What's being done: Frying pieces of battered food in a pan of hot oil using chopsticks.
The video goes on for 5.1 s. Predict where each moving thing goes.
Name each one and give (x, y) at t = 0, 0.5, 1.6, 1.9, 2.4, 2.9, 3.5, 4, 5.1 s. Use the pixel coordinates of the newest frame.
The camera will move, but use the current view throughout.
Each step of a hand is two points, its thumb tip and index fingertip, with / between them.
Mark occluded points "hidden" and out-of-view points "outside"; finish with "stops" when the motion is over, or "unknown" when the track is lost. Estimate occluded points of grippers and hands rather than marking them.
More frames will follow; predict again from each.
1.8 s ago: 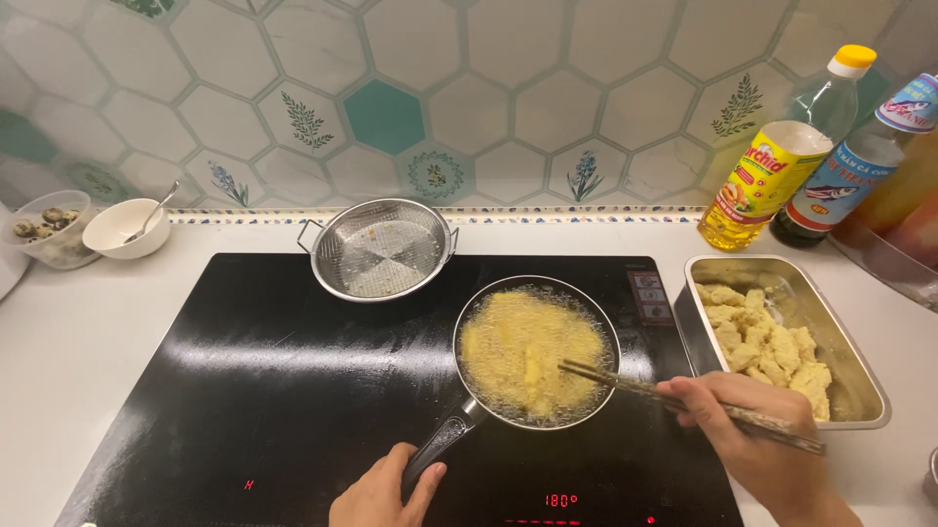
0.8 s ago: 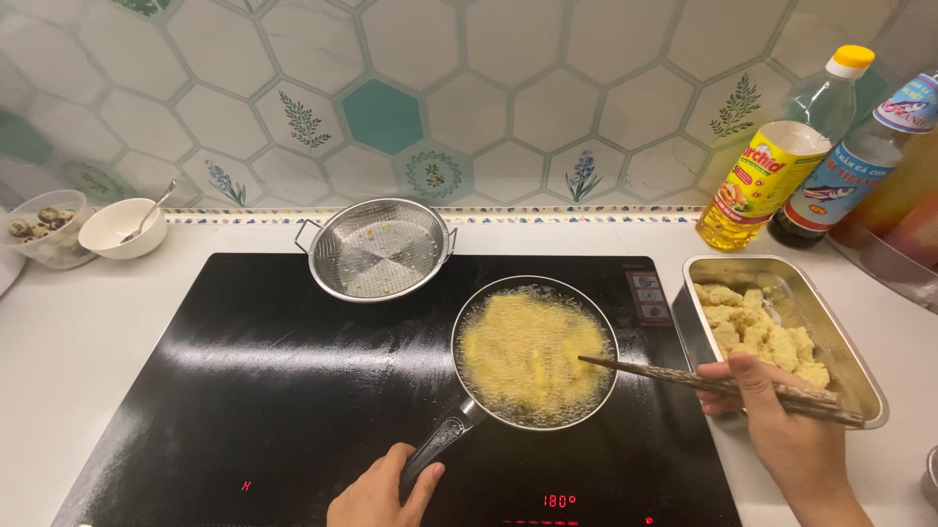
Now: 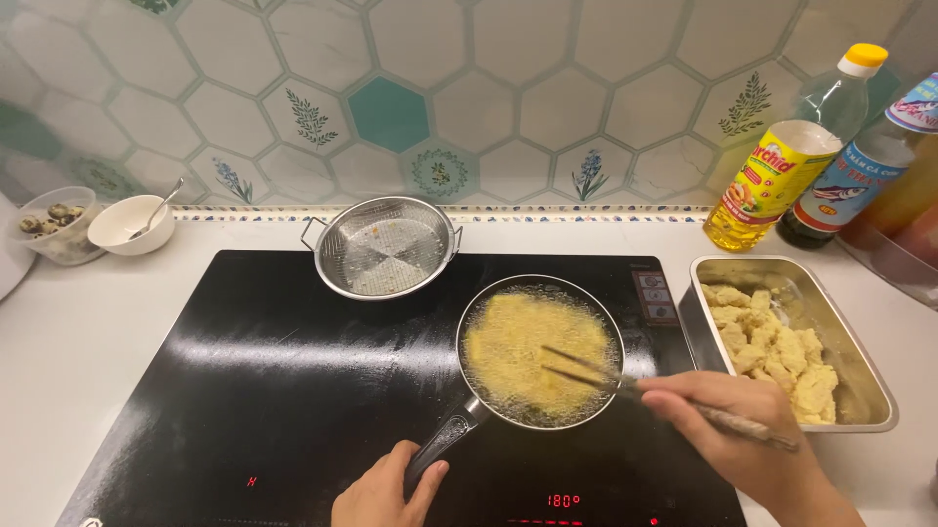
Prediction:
pair of long dark chopsticks: (668, 401) (672, 404) (679, 370) (679, 390) (615, 405) (651, 393) (660, 389) (633, 362) (630, 334)
right hand: (655, 402)/(650, 386) (650, 406)/(651, 386) (710, 329)/(687, 350) (677, 363)/(667, 379) (613, 397)/(600, 397) (652, 371)/(638, 376) (658, 365)/(649, 377) (631, 358)/(621, 351) (627, 330)/(618, 322)

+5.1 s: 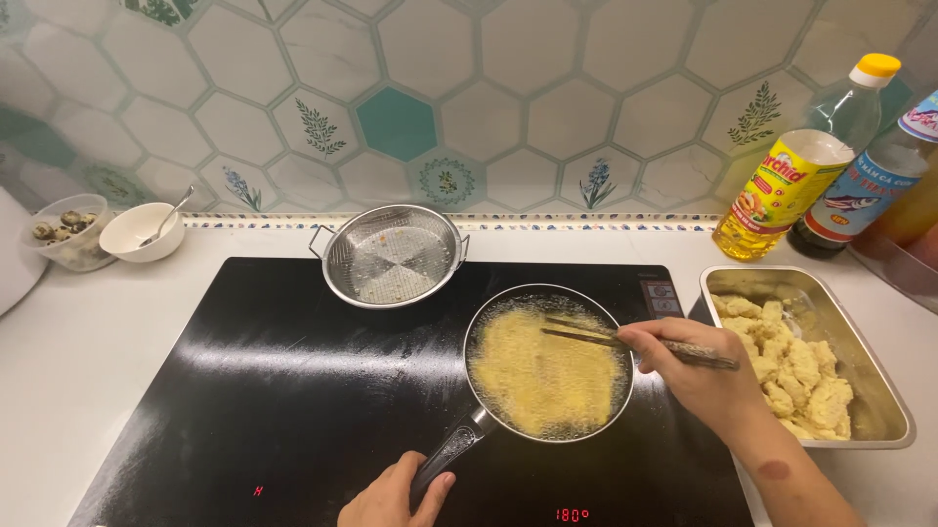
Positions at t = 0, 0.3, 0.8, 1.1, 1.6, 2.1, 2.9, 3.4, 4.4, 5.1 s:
pair of long dark chopsticks: (639, 344) (647, 336) (665, 333) (655, 338) (648, 360) (634, 346) (656, 322) (635, 336) (651, 311) (644, 318)
right hand: (636, 340)/(627, 332) (643, 329)/(636, 320) (659, 324)/(651, 318) (649, 332)/(640, 322) (637, 358)/(632, 348) (614, 354)/(610, 335) (658, 310)/(645, 311) (617, 348)/(612, 334) (658, 290)/(653, 308) (646, 297)/(635, 303)

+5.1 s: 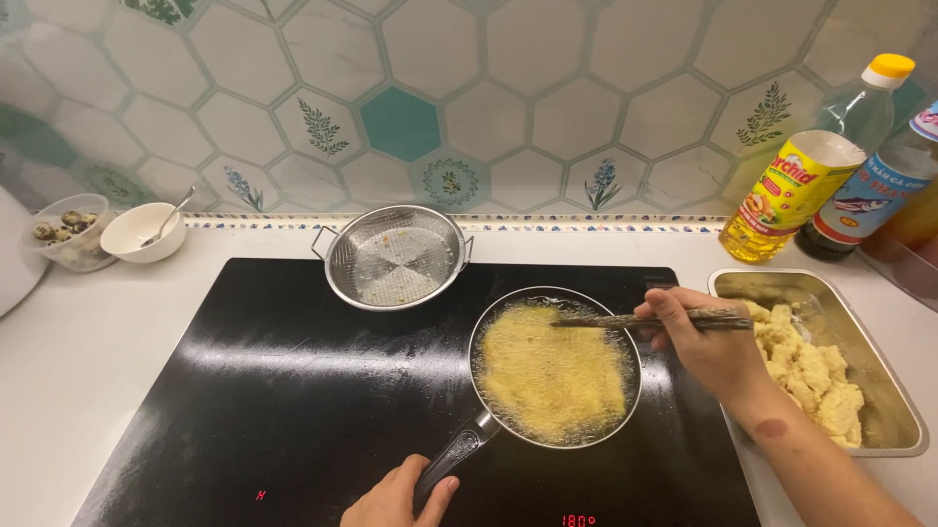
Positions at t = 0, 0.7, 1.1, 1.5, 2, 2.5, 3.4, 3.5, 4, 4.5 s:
pair of long dark chopsticks: (651, 322) (586, 363) (581, 365) (616, 330) (624, 335) (667, 322) (709, 348) (704, 362) (724, 342) (706, 357)
right hand: (653, 300)/(642, 306) (566, 382)/(562, 361) (564, 384)/(564, 360) (662, 305)/(621, 321) (620, 322)/(607, 325) (664, 299)/(655, 304) (686, 342)/(687, 335) (684, 362)/(680, 351) (758, 311)/(727, 331) (702, 347)/(692, 345)

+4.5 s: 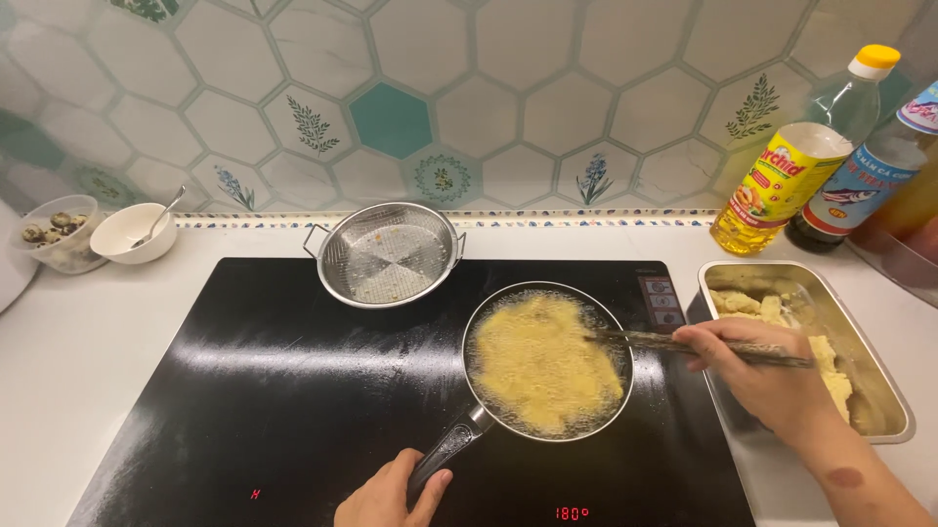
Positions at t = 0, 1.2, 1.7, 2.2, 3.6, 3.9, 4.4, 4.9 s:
pair of long dark chopsticks: (698, 347) (738, 353) (729, 366) (717, 384) (653, 433) (640, 433) (629, 388) (623, 360)
right hand: (694, 337)/(684, 335) (738, 341)/(725, 336) (744, 340)/(718, 350) (705, 367)/(694, 373) (640, 452)/(634, 435) (623, 446)/(615, 431) (628, 375)/(608, 378) (628, 347)/(609, 350)

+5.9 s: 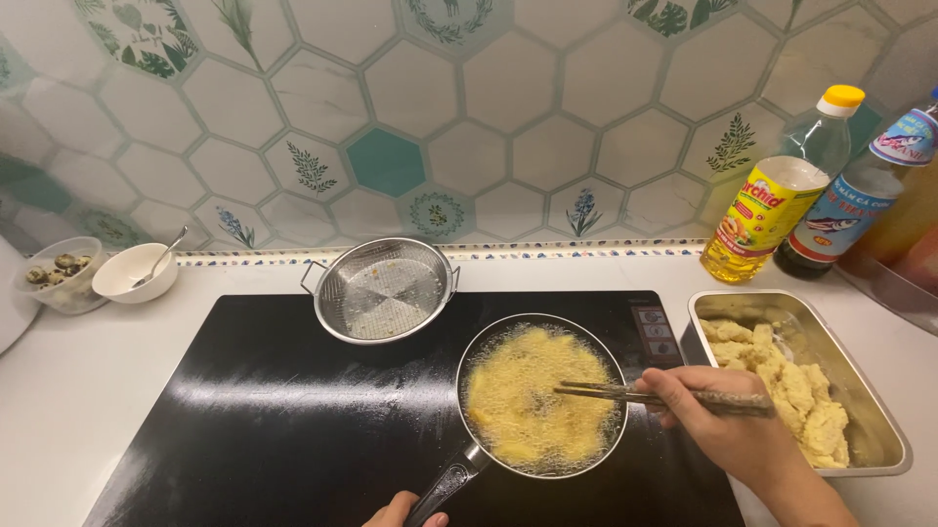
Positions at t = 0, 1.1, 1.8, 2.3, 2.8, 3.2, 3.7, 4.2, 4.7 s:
pair of long dark chopsticks: (664, 398) (689, 395) (727, 398) (717, 390) (702, 392) (693, 403) (694, 403) (682, 394) (653, 409)
right hand: (650, 379)/(645, 387) (717, 375)/(683, 383) (757, 370)/(725, 375) (727, 365)/(698, 378) (691, 379)/(677, 384) (678, 388)/(673, 392) (680, 383)/(671, 391) (676, 379)/(662, 378) (630, 412)/(624, 397)

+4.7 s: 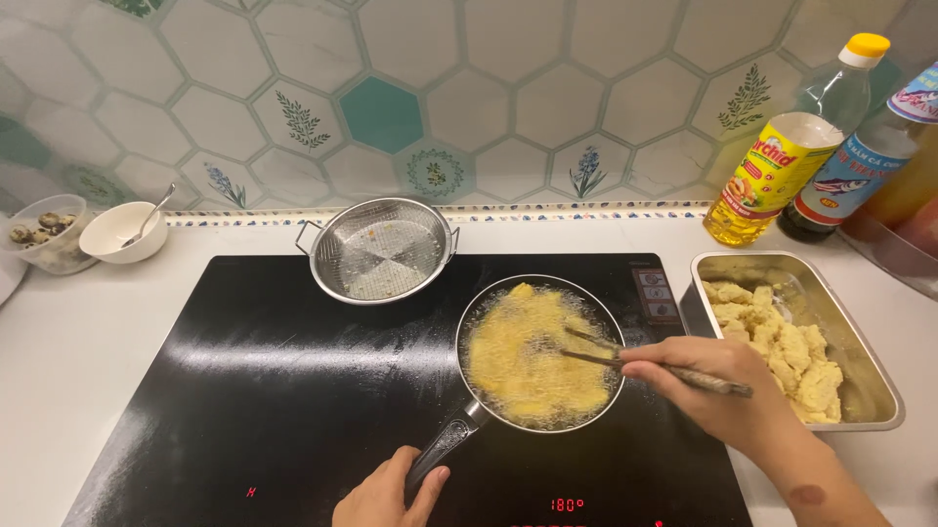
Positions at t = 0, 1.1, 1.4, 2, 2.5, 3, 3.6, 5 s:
pair of long dark chopsticks: (657, 367) (669, 353) (687, 335) (680, 333) (619, 342) (583, 365) (548, 380) (578, 353)
right hand: (633, 370)/(628, 356) (659, 348)/(652, 345) (692, 310)/(671, 326) (675, 311)/(661, 324) (610, 341)/(600, 332) (569, 376)/(565, 364) (528, 409)/(527, 386) (569, 339)/(564, 347)

